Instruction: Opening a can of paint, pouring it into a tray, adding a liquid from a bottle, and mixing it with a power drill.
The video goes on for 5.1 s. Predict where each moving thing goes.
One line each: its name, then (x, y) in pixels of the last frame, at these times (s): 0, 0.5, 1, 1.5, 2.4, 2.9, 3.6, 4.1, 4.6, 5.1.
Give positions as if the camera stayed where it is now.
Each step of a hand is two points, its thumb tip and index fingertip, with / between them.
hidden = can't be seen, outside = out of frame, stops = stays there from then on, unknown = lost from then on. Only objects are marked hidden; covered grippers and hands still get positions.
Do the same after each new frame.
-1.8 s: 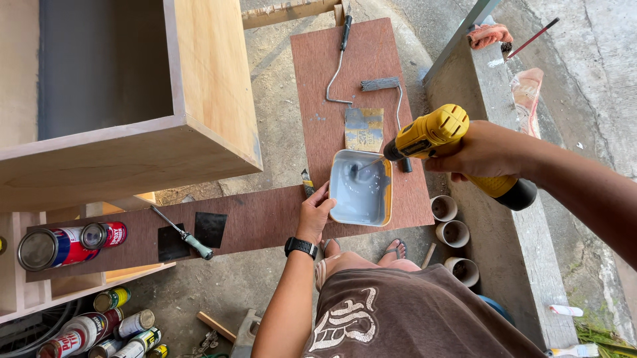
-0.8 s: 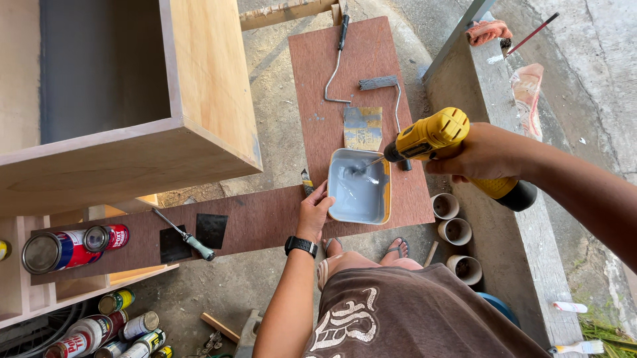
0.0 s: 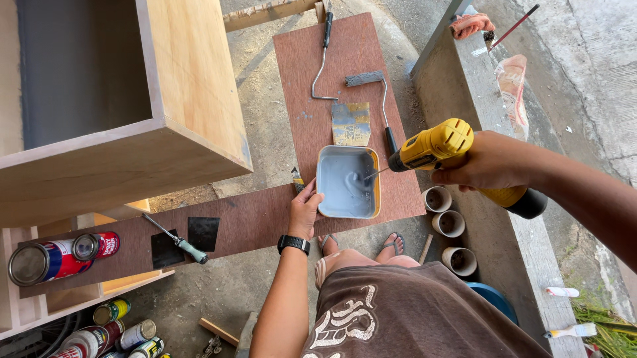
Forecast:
yellow cordless drill with mixing bit: (447, 146) (442, 161) (435, 170) (411, 172) (404, 156) (414, 152) (416, 159) (406, 163) (403, 168) (422, 161)
square yellow plastic paint tray: (348, 182) (348, 182) (347, 182) (348, 182) (348, 184) (352, 181) (355, 172) (355, 166) (351, 160) (345, 158)
left hand: (322, 196)/(320, 177) (321, 196)/(319, 177) (321, 196)/(318, 177) (323, 197)/(316, 178) (320, 198)/(316, 179) (323, 196)/(319, 177) (327, 192)/(321, 173) (329, 186)/(322, 165) (325, 182)/(317, 162) (318, 182)/(310, 161)
right hand: (437, 182)/(442, 178) (434, 195)/(435, 186) (429, 203)/(426, 189) (395, 206)/(410, 190) (392, 189)/(411, 185) (398, 185)/(411, 172) (399, 188)/(418, 175) (389, 193)/(414, 182) (388, 197)/(414, 186) (405, 188)/(432, 178)

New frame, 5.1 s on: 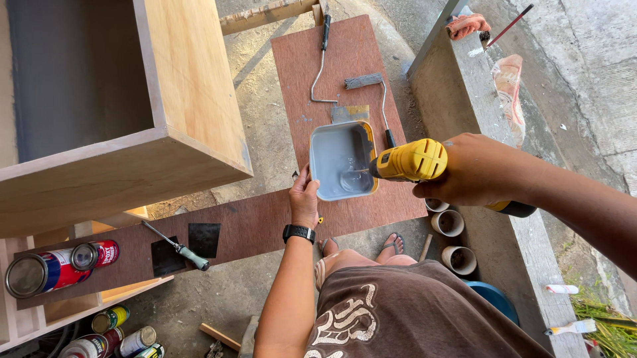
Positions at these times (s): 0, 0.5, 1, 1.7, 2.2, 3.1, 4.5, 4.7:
yellow cordless drill with mixing bit: (423, 163) (425, 166) (403, 180) (396, 186) (405, 175) (408, 178) (438, 149) (426, 149)
square yellow plastic paint tray: (343, 160) (339, 159) (342, 158) (341, 156) (339, 156) (348, 158) (351, 158) (357, 157)
left hand: (318, 184)/(308, 163) (314, 183)/(308, 162) (319, 181)/(308, 162) (318, 180)/(307, 160) (318, 177)/(307, 155) (325, 179)/(316, 158) (325, 177)/(317, 157) (330, 176)/(322, 155)
right hand: (407, 190)/(433, 180) (421, 196)/(427, 179) (386, 202)/(414, 194) (383, 209)/(407, 203) (394, 200)/(424, 193) (394, 205)/(424, 196) (421, 179)/(448, 167) (411, 179)/(437, 167)

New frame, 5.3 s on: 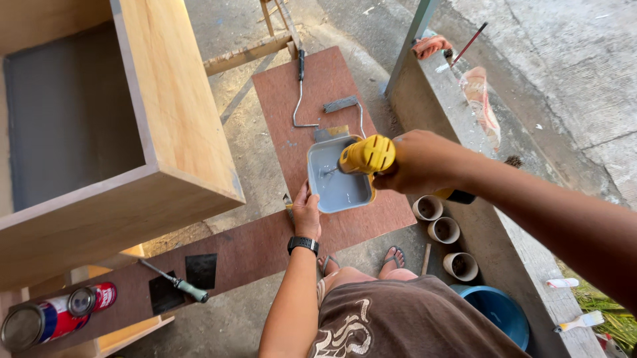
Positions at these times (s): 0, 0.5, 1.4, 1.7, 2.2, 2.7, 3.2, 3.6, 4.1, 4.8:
yellow cordless drill with mixing bit: (375, 157) (411, 139) (387, 152) (396, 143) (399, 134) (369, 138) (366, 135) (387, 131) (395, 135) (388, 157)
right hand: (366, 186)/(392, 172) (396, 167)/(422, 154) (375, 181)/(399, 167) (385, 172)/(406, 159) (386, 165)/(409, 151) (359, 169)/(379, 155) (355, 165)/(378, 152) (377, 162)/(397, 147) (386, 165)/(402, 150) (375, 183)/(402, 172)

